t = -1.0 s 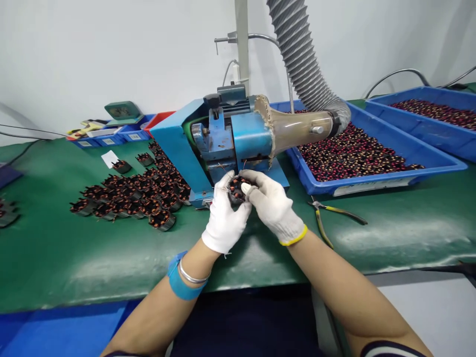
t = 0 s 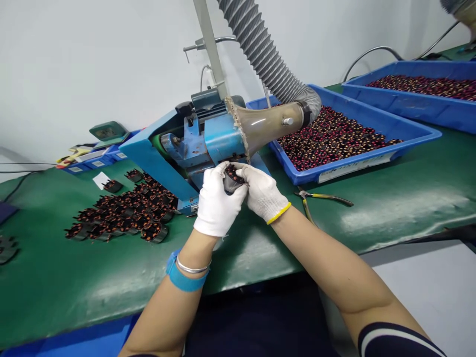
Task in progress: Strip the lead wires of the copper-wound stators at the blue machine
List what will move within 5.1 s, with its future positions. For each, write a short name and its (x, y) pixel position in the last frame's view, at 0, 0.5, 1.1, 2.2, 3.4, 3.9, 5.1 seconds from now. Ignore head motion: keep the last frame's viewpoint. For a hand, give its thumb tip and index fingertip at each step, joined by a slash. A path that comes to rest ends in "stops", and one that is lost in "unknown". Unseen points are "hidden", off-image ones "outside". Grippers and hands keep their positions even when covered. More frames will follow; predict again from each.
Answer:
black copper-wound stator: (233, 179) (231, 191) (232, 196) (233, 181) (45, 283) hidden hidden
black copper-wound stator: hidden hidden hidden hidden hidden (80, 237) (99, 287)
left hand: (241, 185)/(227, 163) (242, 196)/(228, 174) (244, 203)/(228, 182) (243, 185)/(230, 168) (87, 278)/(56, 300) (95, 237)/(69, 231) (118, 281)/(101, 281)
right hand: (237, 172)/(229, 164) (235, 168)/(231, 176) (246, 161)/(247, 169) (235, 175)/(231, 171) (213, 203)/(212, 211) (206, 240)/(209, 239) unknown

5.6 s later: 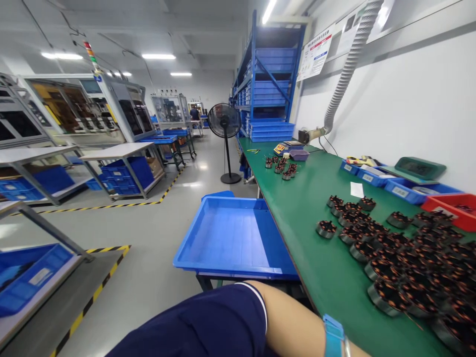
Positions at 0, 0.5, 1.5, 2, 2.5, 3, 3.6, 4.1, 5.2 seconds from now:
black copper-wound stator: (396, 312) outside hidden hidden hidden hidden hidden hidden hidden

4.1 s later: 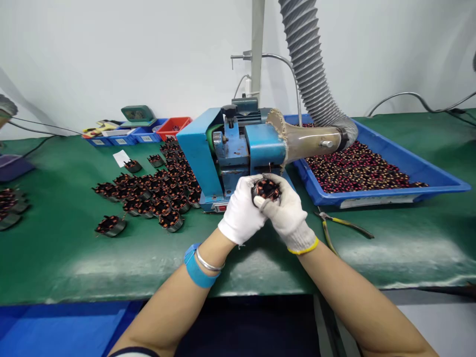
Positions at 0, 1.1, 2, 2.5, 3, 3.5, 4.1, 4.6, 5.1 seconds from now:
black copper-wound stator: (266, 191) (236, 205) (237, 203) (245, 205) (252, 201) (261, 183) (264, 182) (243, 230) (47, 256)
left hand: (268, 203)/(260, 178) (250, 220)/(246, 197) (246, 210)/(236, 188) (259, 211)/(243, 188) (265, 207)/(252, 185) (274, 189)/(261, 175) (276, 185)/(260, 171) (262, 236)/(243, 214) (89, 252)/(44, 272)
right hand: (254, 197)/(263, 176) (266, 200)/(260, 179) (254, 204)/(250, 209) (256, 191)/(255, 192) (257, 191)/(254, 185) (273, 174)/(261, 173) (275, 173)/(265, 171) (271, 197)/(254, 203) (253, 221)/(243, 216)

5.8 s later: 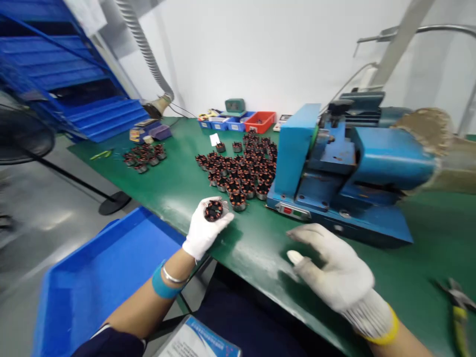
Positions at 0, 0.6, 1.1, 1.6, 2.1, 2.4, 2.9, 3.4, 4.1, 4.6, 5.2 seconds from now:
black copper-wound stator: (214, 210) (358, 214) (368, 194) (380, 198) (349, 205) (344, 212) (363, 209) (384, 207) (340, 214) (343, 219) (325, 211)
left hand: (232, 211)/(219, 198) (338, 221)/(347, 189) (364, 201)/(355, 182) (377, 209)/(366, 187) (363, 219)/(340, 191) (365, 229)/(341, 199) (349, 222)/(345, 188) (360, 216)/(363, 184) (347, 232)/(329, 196) (348, 245)/(348, 210) (316, 223)/(325, 195)
right hand: (293, 251)/(289, 236) (338, 217)/(351, 189) (373, 193)/(372, 189) (380, 198)/(386, 193) (367, 220)/(356, 198) (398, 201)/(380, 205) (343, 211)/(354, 189) (372, 207)/(373, 188) (333, 237)/(369, 194) (361, 224)/(361, 194) (356, 229)/(359, 190)

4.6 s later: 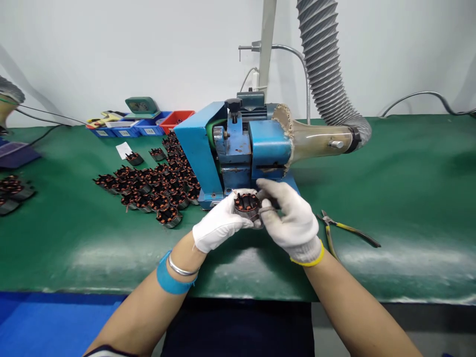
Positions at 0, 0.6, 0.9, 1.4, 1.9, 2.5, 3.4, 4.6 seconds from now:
black copper-wound stator: (248, 205) (240, 202) (237, 203) (236, 199) (241, 204) (258, 196) (266, 184) (218, 225)
left hand: (259, 224)/(257, 194) (241, 213)/(239, 187) (233, 215)/(241, 188) (242, 208)/(236, 181) (251, 211)/(240, 189) (274, 202)/(260, 181) (277, 188)/(262, 171) (213, 228)/(230, 212)
right hand: (264, 203)/(257, 180) (265, 207)/(259, 175) (252, 226)/(248, 185) (274, 205)/(272, 208) (263, 193)/(264, 203) (266, 189)/(258, 183) (279, 178)/(269, 171) (276, 192)/(256, 199)

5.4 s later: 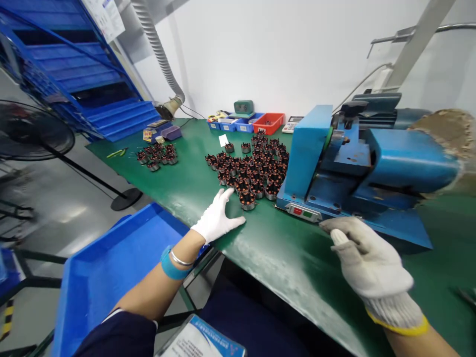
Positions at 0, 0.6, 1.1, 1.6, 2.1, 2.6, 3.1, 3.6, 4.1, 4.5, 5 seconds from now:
black copper-wound stator: (248, 200) (302, 227) (361, 205) (371, 199) (365, 198) (330, 212) (333, 218) (342, 213) (357, 202) (367, 205) (346, 216)
left hand: (244, 219)/(233, 190) (310, 234)/(309, 221) (386, 227)/(367, 192) (394, 210)/(376, 184) (391, 210)/(374, 185) (349, 229)/(350, 196) (346, 228)/(350, 198) (356, 222)/(355, 195) (377, 215)/(367, 192) (385, 218)/(375, 192) (374, 236)/(355, 199)
right hand: (332, 233)/(323, 232) (304, 235)/(303, 213) (378, 211)/(393, 199) (399, 193)/(400, 195) (396, 195)/(400, 195) (376, 226)/(361, 205) (379, 208)/(361, 207) (343, 215)/(355, 194) (377, 203)/(377, 188) (382, 205)/(383, 191) (347, 231)/(373, 199)

